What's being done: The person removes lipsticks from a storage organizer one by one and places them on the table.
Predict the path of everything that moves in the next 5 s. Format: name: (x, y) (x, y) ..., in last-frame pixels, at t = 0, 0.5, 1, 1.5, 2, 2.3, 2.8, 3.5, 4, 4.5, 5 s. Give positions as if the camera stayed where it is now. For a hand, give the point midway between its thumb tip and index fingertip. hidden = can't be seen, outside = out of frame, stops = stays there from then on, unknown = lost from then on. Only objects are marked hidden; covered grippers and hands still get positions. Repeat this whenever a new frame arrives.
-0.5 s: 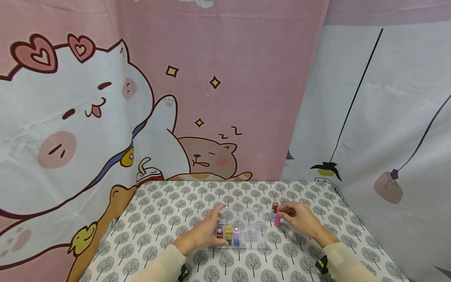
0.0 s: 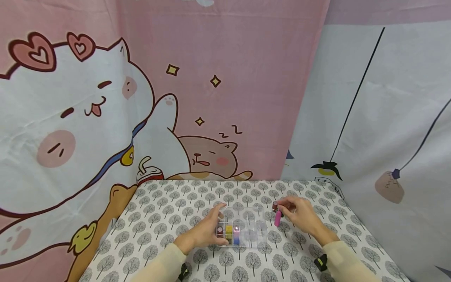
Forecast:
right hand: (284, 208) (276, 208) (267, 211) (260, 217) (251, 224) (246, 227) (242, 231) stops

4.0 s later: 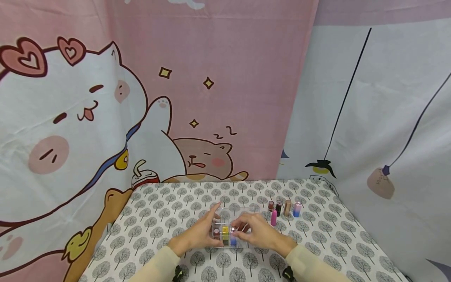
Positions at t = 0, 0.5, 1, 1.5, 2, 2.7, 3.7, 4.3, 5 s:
pink and blue gradient lipstick: (233, 237) (233, 237) (234, 236) (235, 233) (237, 227) (246, 218) (264, 206) (274, 203) (282, 202)
right hand: (237, 233) (237, 233) (238, 231) (240, 228) (243, 222) (253, 213) (272, 201) (283, 197) (290, 197)

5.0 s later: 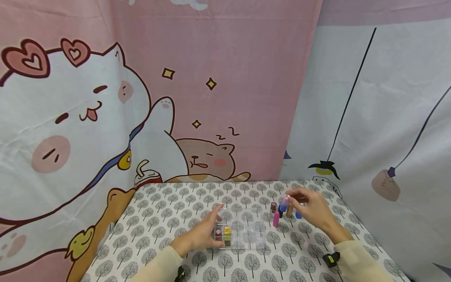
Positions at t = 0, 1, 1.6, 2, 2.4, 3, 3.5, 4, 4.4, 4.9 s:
pink and blue gradient lipstick: (284, 204) (288, 210) (286, 215) (286, 218) stops
right hand: (293, 198) (295, 205) (293, 211) (293, 213) (293, 214) (292, 215) (292, 213) (290, 208) (279, 209) (262, 215)

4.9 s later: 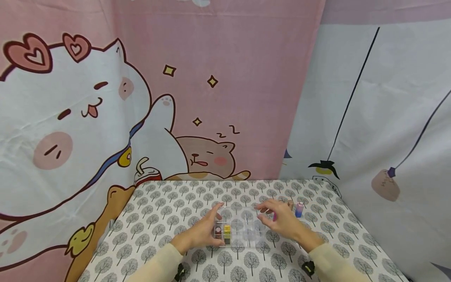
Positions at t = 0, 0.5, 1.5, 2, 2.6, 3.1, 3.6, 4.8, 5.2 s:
gold and olive square lipstick: (227, 234) (227, 234) (227, 234) (227, 234) (227, 233) (229, 226) (235, 222) (260, 208) (268, 204)
right hand: (262, 214) (244, 222) (230, 231) (229, 232) (230, 230) (232, 224) (239, 219) (266, 205) (274, 201)

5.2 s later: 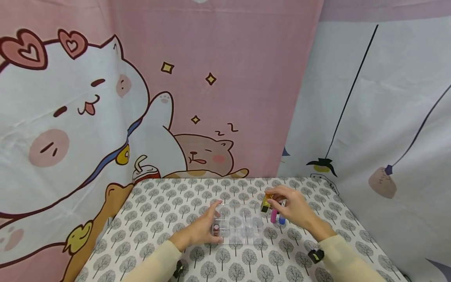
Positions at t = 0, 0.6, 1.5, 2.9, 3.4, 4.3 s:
gold and olive square lipstick: (266, 202) (277, 199) (291, 196) (294, 208) (293, 213) (293, 215)
right hand: (272, 199) (283, 195) (298, 192) (300, 204) (299, 209) (298, 211)

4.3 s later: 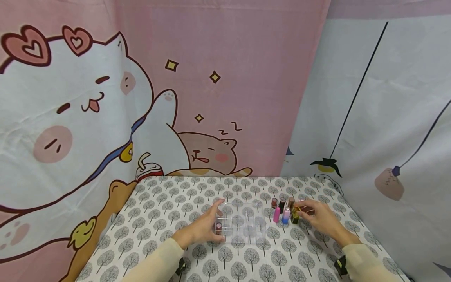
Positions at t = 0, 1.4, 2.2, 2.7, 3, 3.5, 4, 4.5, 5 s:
right hand: (302, 211) (297, 205) (278, 209) (263, 213) (255, 214) (243, 221) (233, 224) (226, 228) (223, 228)

